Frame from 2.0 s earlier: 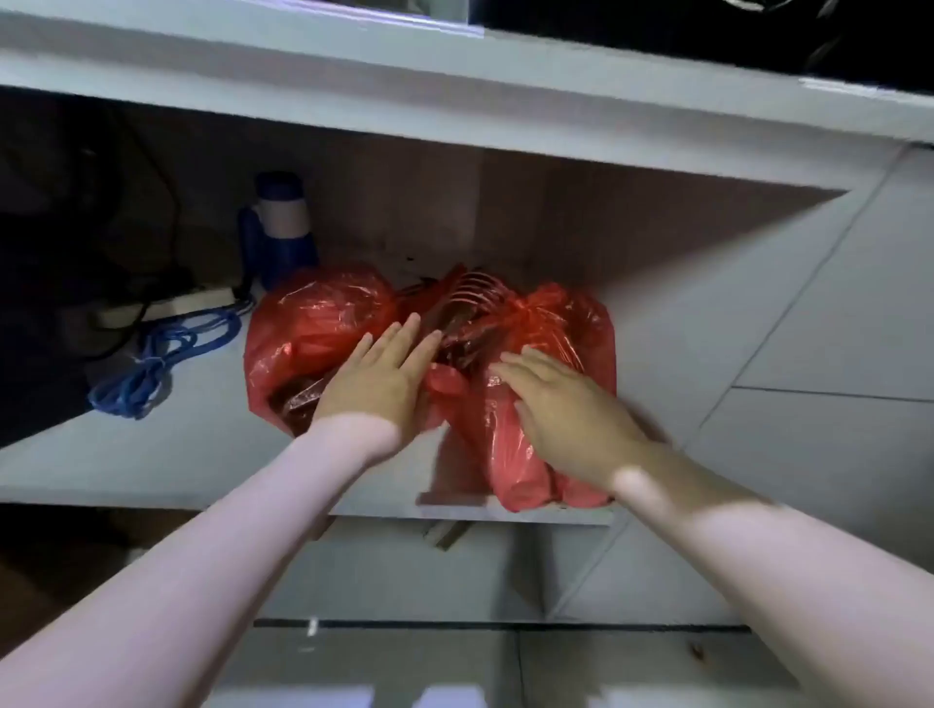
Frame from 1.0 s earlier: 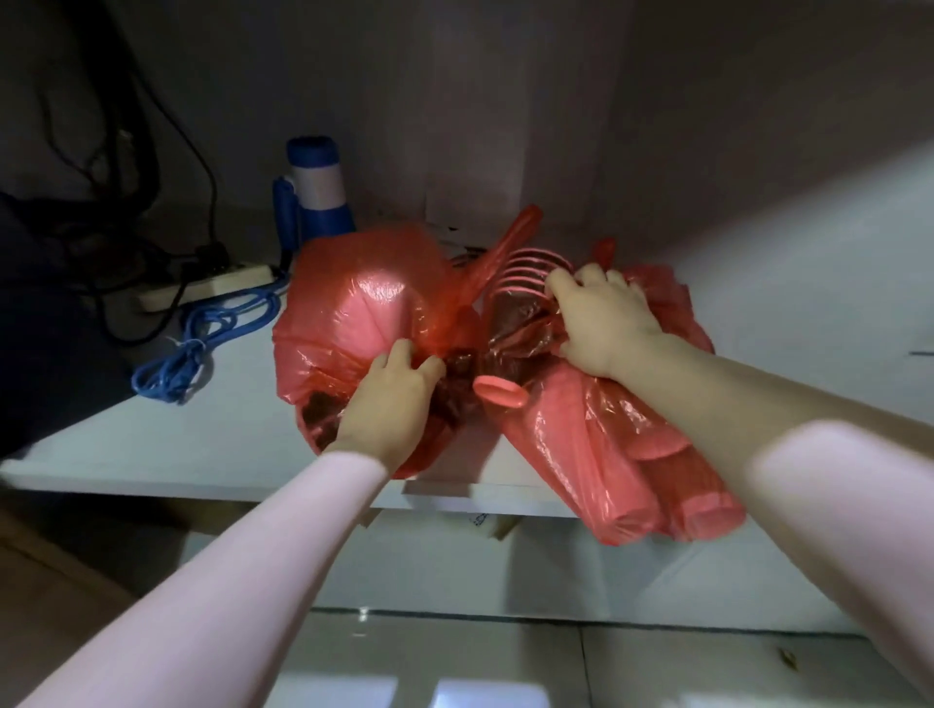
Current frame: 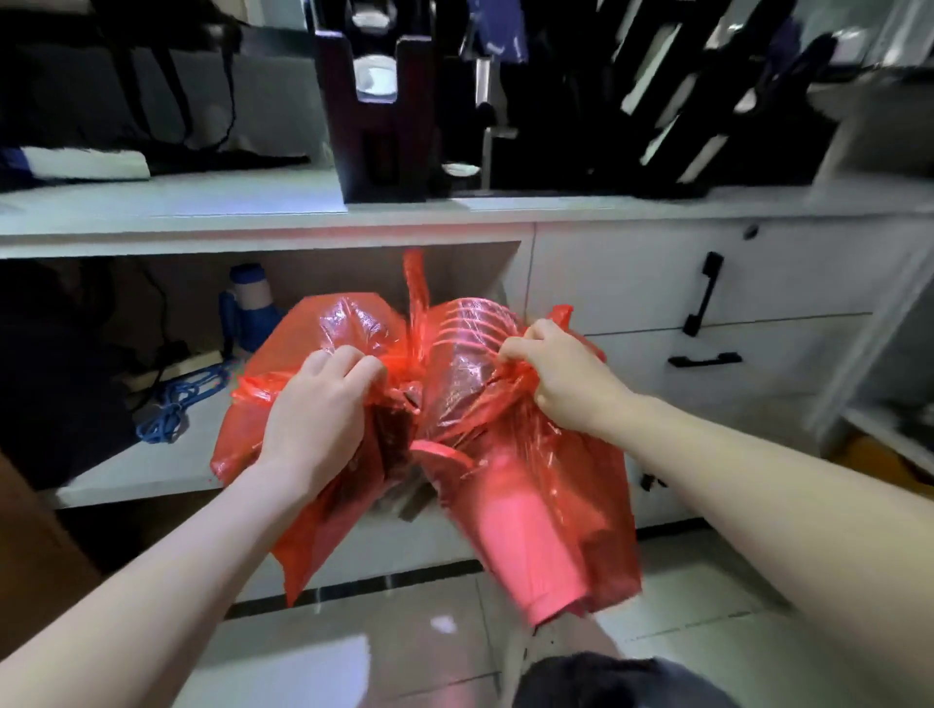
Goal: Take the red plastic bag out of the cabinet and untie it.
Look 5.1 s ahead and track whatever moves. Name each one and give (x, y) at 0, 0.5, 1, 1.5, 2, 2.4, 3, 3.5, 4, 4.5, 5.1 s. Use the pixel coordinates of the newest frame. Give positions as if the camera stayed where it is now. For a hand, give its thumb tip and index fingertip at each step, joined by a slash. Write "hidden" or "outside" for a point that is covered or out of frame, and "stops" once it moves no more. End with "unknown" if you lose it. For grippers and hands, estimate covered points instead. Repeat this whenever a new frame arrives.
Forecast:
red plastic bag of cup lids: (328, 416) (663, 337) outside outside outside outside outside stops
red plastic bag of paper cups: (528, 453) (915, 442) outside outside outside outside outside outside outside outside outside
left hand: (339, 399)/(366, 386) (689, 293)/(721, 283) outside outside outside outside outside outside outside outside outside
right hand: (541, 378)/(495, 366) outside/(896, 304) outside outside outside outside outside outside outside outside outside

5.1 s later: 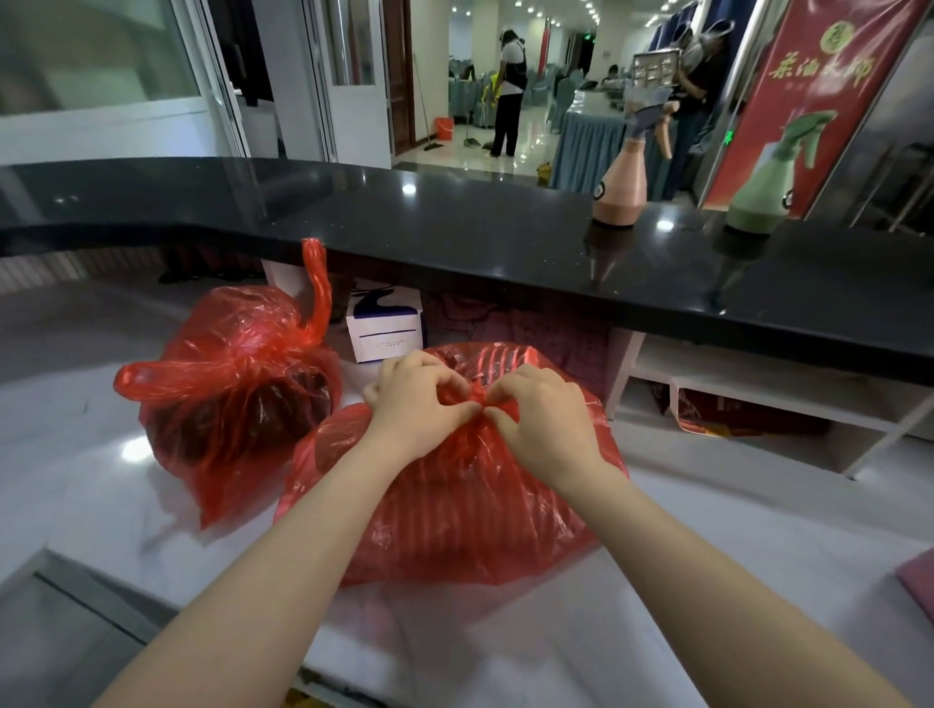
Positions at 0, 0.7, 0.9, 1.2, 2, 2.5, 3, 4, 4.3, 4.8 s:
red plastic bag of paper cups: (455, 470) (456, 480) (454, 476) (443, 477) (444, 479) (445, 466) (434, 471) (438, 503) (452, 491) (468, 494)
left hand: (482, 398)/(471, 393) (480, 395)/(475, 386) (484, 396)/(479, 401) (467, 374)/(461, 401) (407, 409)/(411, 392) (363, 391)/(395, 351) (325, 363)/(348, 365) (324, 614)/(180, 500) (265, 622)/(281, 604) (278, 562)/(338, 444)
right hand: (484, 407)/(487, 402) (481, 409)/(496, 414) (492, 421)/(492, 417) (536, 464)/(494, 452) (515, 409)/(518, 398) (545, 412)/(541, 354) (476, 429)/(467, 384) (486, 607)/(409, 538) (516, 568)/(496, 520) (669, 630)/(608, 517)

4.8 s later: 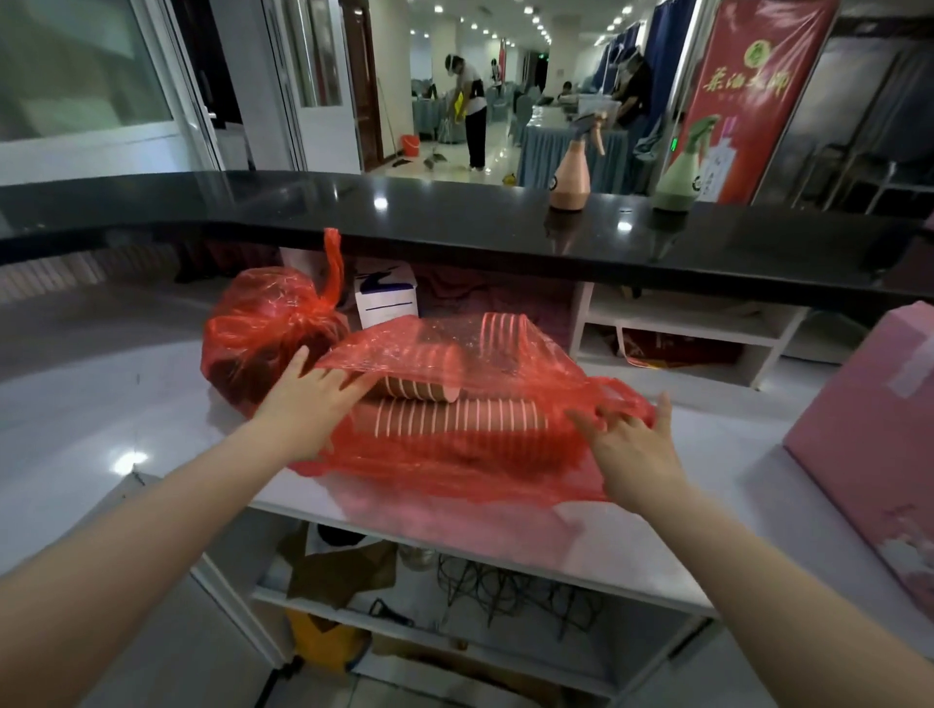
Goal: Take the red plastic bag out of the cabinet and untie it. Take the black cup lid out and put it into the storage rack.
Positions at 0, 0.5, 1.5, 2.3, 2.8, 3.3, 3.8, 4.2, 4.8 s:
red plastic bag of cup lids: (270, 333) (270, 333) (270, 333) (270, 333) (276, 347) (281, 372) (278, 376) (273, 375) (262, 370)
red plastic bag of paper cups: (467, 412) (451, 392) (515, 409) (542, 405) stops
left hand: (335, 447)/(375, 357) (383, 349)/(394, 304) (463, 360)/(477, 312) (324, 352)/(319, 301) (260, 282)/(276, 260) (267, 312)/(275, 296) (194, 341)/(201, 306) (201, 325)/(202, 324) (150, 332)/(181, 329)
right hand: (613, 464)/(568, 394) (524, 388)/(518, 339) (597, 417)/(598, 347) (393, 350)/(390, 303) (315, 311)/(322, 291) (318, 335)/(305, 320) (319, 322)/(313, 300) (298, 335)/(282, 334) (252, 345)/(269, 332)

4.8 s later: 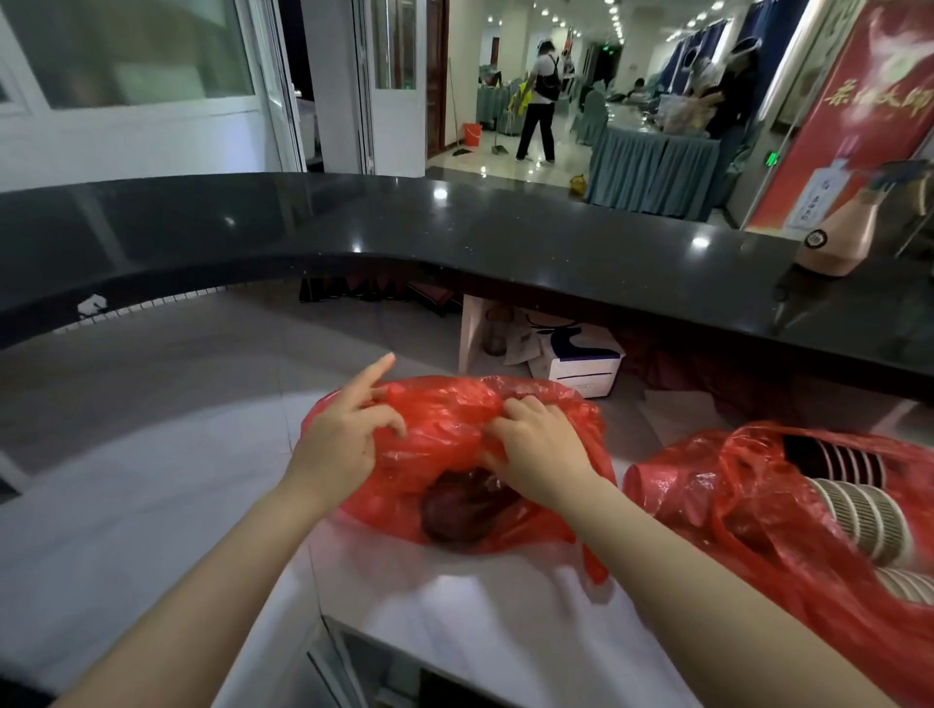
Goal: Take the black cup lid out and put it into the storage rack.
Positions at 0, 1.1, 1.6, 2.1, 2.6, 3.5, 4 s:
red plastic bag of cup lids: (452, 461) (463, 471) (457, 460) (466, 461) (461, 460) (451, 441) (452, 442)
stack of black cup lids: hidden (499, 431) (499, 431) (499, 431) (499, 431) (499, 431) (479, 403)
left hand: (357, 428)/(398, 429) (380, 432)/(353, 366) (335, 486)/(340, 384) (436, 461)/(458, 439) (374, 468)/(415, 379) (407, 433)/(403, 352) (450, 438)/(449, 401)
right hand: (477, 451)/(488, 428) (535, 447)/(562, 477) (541, 484)/(544, 389) (534, 436)/(550, 404) (537, 481)/(524, 382) (509, 435)/(504, 362) (488, 411)/(497, 358)

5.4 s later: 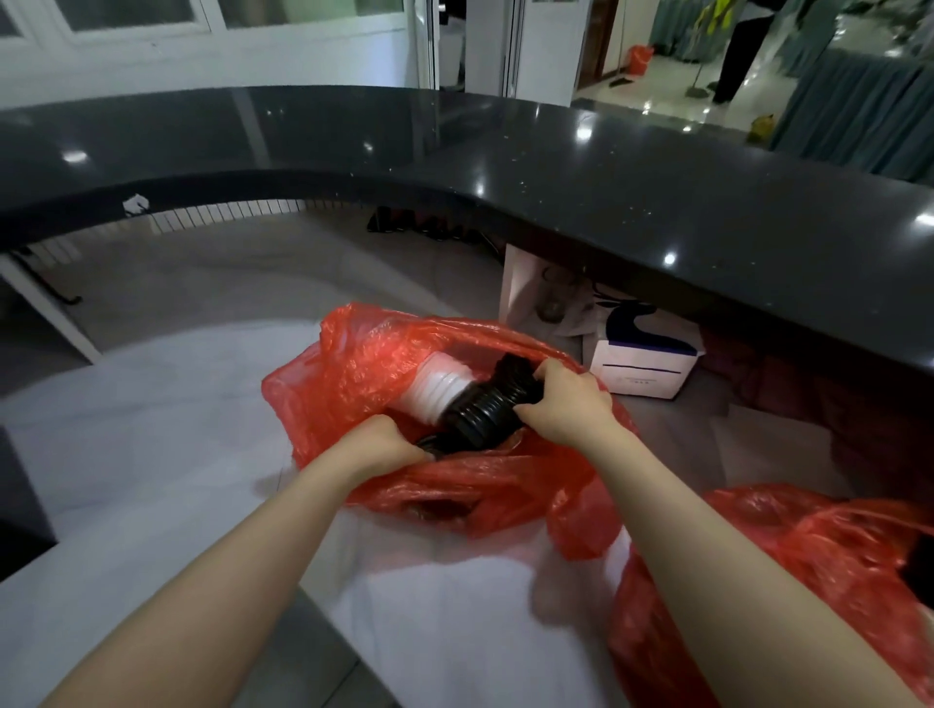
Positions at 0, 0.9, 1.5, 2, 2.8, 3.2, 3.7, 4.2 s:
stack of black cup lids: (485, 410) (464, 368) (464, 338) (423, 293) outside outside outside outside
left hand: (431, 458)/(408, 458) (423, 408)/(424, 394) (415, 347)/(398, 347) (386, 291)/(374, 284) outside outside outside outside
right hand: (514, 403)/(534, 375) (496, 380)/(526, 356) (494, 372)/(520, 332) (461, 345)/(485, 310) outside outside outside outside

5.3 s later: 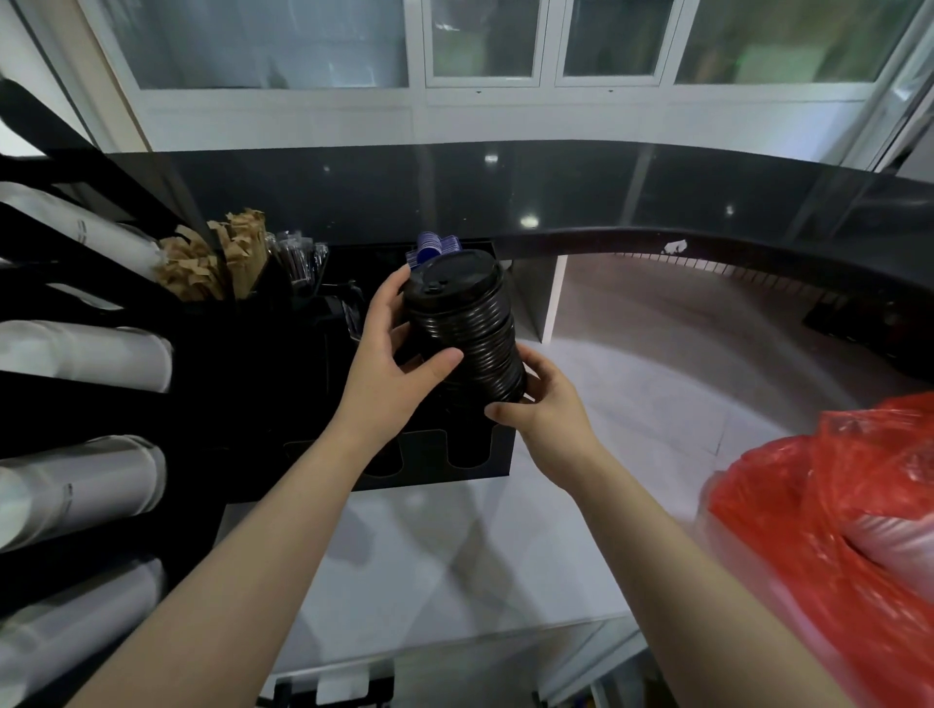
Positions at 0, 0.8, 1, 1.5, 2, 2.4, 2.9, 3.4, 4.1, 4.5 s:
red plastic bag of cup lids: (839, 547) (839, 547) (839, 547) (839, 547) (839, 547) (839, 547) (839, 547) (839, 547) (839, 547) outside
stack of black cup lids: (467, 328) (464, 330) (474, 339) (481, 350) (479, 363) (473, 384) (462, 382) stops
left hand: (456, 352)/(414, 266) (459, 410)/(427, 317) (473, 416)/(441, 322) (480, 418)/(439, 327) (468, 423)/(424, 360) (485, 429)/(436, 356) (472, 401)/(434, 339) (455, 403)/(425, 329) (699, 427)/(725, 350) outside
right hand: (486, 418)/(501, 350) (473, 416)/(476, 355) (474, 416)/(498, 335) (478, 414)/(490, 363) (480, 422)/(497, 375) (480, 428)/(494, 362) (491, 392)/(456, 344) (477, 392)/(459, 323) (871, 492)/(875, 441) outside

